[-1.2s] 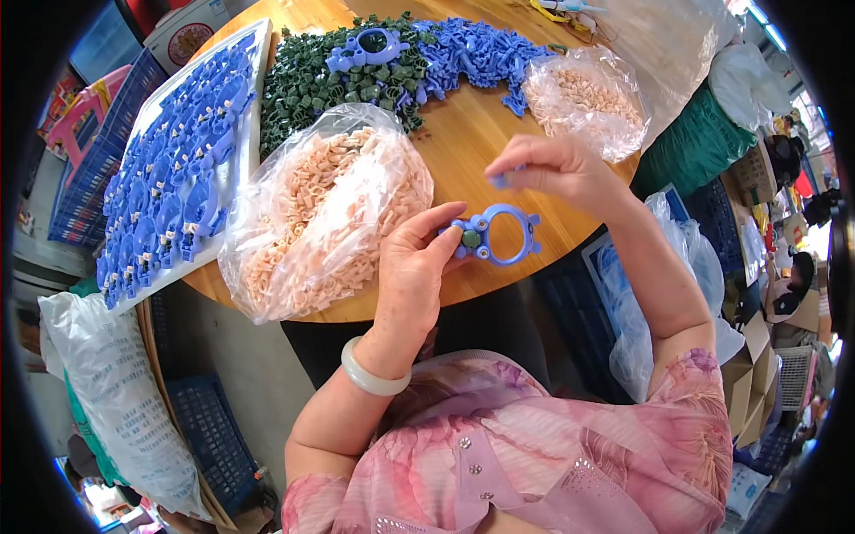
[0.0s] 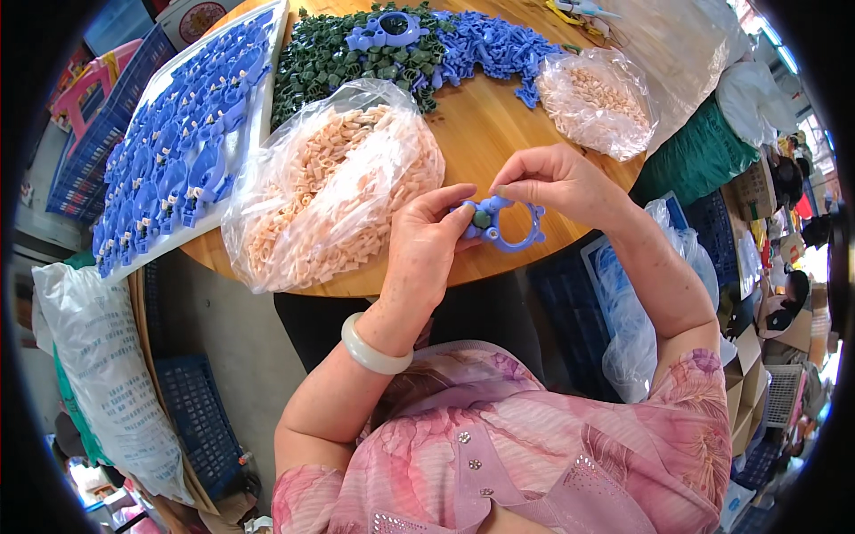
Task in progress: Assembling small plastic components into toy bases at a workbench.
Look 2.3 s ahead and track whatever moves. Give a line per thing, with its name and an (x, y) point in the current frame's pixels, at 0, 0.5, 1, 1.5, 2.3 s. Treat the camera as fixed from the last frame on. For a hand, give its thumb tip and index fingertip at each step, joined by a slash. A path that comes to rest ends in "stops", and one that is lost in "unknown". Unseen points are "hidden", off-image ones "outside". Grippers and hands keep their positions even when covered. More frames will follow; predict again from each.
small blue plastic piece: (500, 202) (495, 202) (511, 191) (515, 185) (512, 183)
small blue plastic piece: hidden hidden hidden (523, 95) (539, 144)
right hand: (505, 189)/(497, 194) (502, 196)/(499, 197) (507, 208)/(497, 196) (523, 101)/(517, 89) (541, 141)/(544, 134)

